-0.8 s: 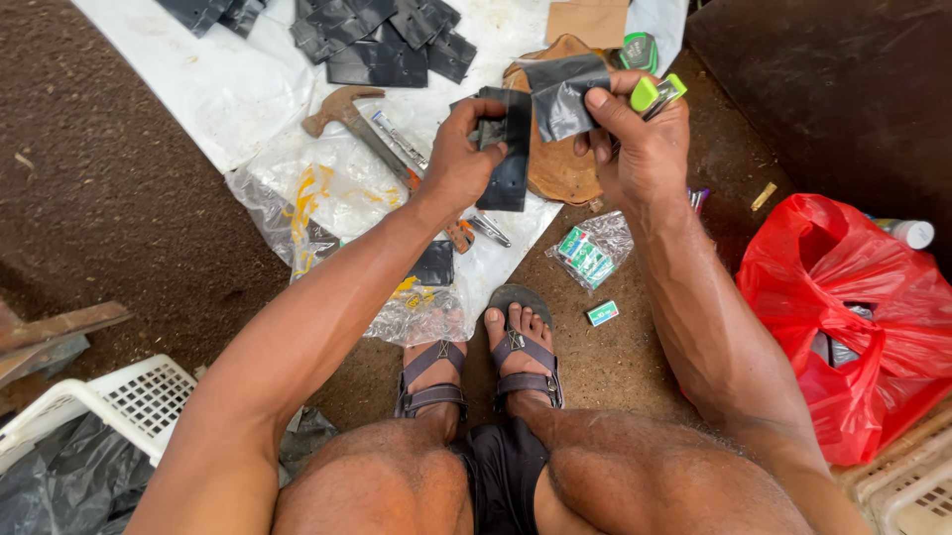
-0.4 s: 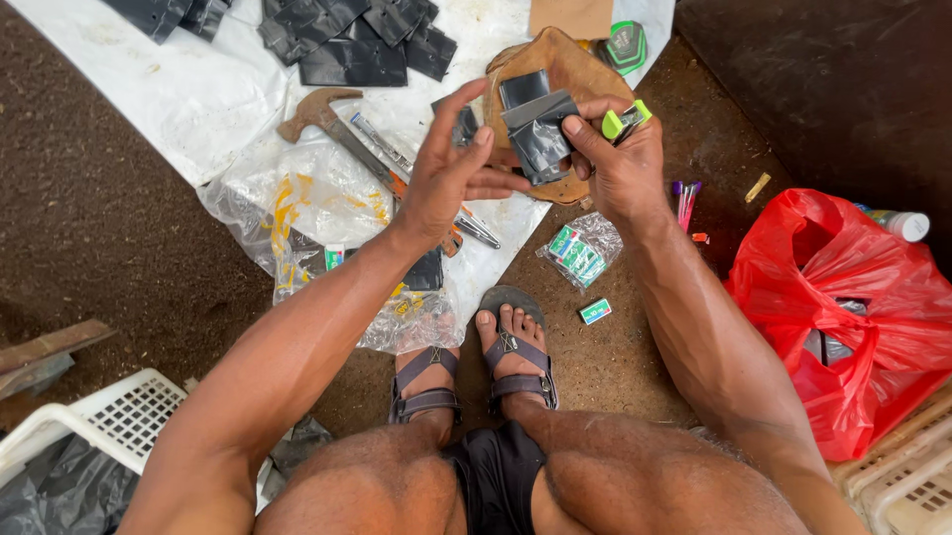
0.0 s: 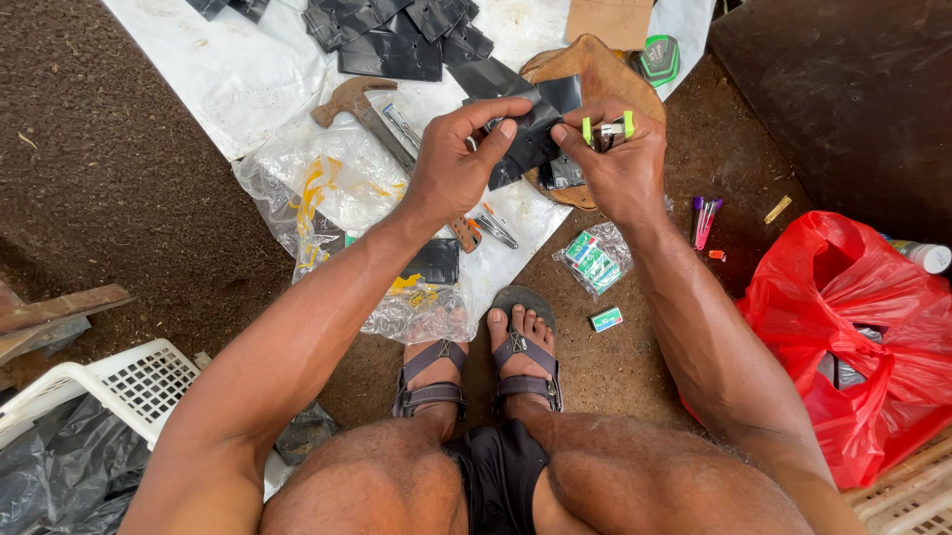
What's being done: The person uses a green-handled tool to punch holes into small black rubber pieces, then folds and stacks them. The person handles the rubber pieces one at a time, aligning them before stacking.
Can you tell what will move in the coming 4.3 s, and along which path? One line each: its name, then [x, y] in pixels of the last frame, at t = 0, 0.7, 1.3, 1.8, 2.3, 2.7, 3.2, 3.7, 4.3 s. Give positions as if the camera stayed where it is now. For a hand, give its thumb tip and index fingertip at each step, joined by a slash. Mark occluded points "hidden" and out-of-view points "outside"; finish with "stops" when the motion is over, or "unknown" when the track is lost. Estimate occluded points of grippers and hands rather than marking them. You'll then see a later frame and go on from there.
green-handled metal punch tool: [607, 132] [606, 130] [537, 162] [536, 166] [536, 162] [535, 153] [555, 149] [555, 147] [526, 172]
folded black rubber piece: [521, 126] [503, 110] [482, 89] [487, 86] [491, 90] [493, 88] [491, 91] [491, 92] [498, 91]
left hand: [513, 129]/[527, 109] [517, 136]/[514, 80] [488, 107]/[475, 37] [504, 114]/[498, 45] [509, 120]/[503, 53] [512, 123]/[505, 52] [504, 123]/[499, 51] [502, 117]/[498, 51] [498, 105]/[503, 49]
right hand: [555, 131]/[566, 128] [548, 138]/[560, 136] [562, 143]/[522, 137] [552, 153]/[518, 136] [550, 149]/[525, 140] [545, 145]/[530, 141] [571, 130]/[544, 127] [574, 128]/[549, 122] [542, 160]/[525, 166]

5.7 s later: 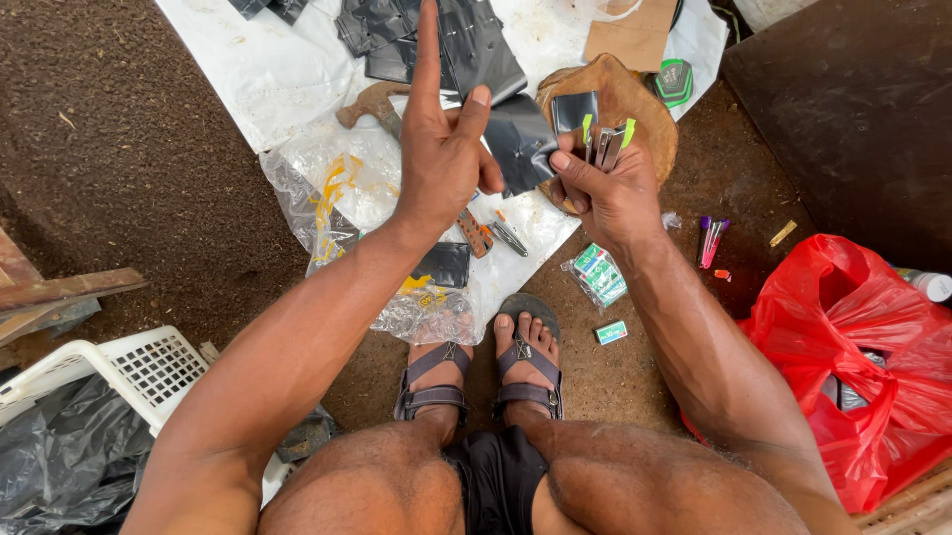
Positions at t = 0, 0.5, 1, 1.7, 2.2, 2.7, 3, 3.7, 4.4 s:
green-handled metal punch tool: [607, 143] [610, 141] [553, 168] [551, 169] [551, 163] [568, 163] [570, 160] [544, 178] [534, 177]
folded black rubber piece: [516, 140] [519, 134] [503, 102] [523, 109] [525, 111] [522, 115] [526, 119] [526, 109] [526, 118]
left hand: [485, 94]/[431, 16] [502, 113]/[513, 80] [508, 100]/[491, 36] [530, 117]/[520, 53] [533, 122]/[522, 58] [528, 123]/[514, 56] [534, 125]/[522, 60] [533, 117]/[518, 54] [526, 131]/[515, 78]
right hand: [558, 157]/[562, 147] [556, 158]/[562, 143] [577, 160]/[542, 143] [563, 159]/[537, 143] [557, 152]/[544, 145] [582, 147]/[557, 135] [579, 140]/[563, 136] [557, 167]/[541, 167] [543, 175]/[533, 176]

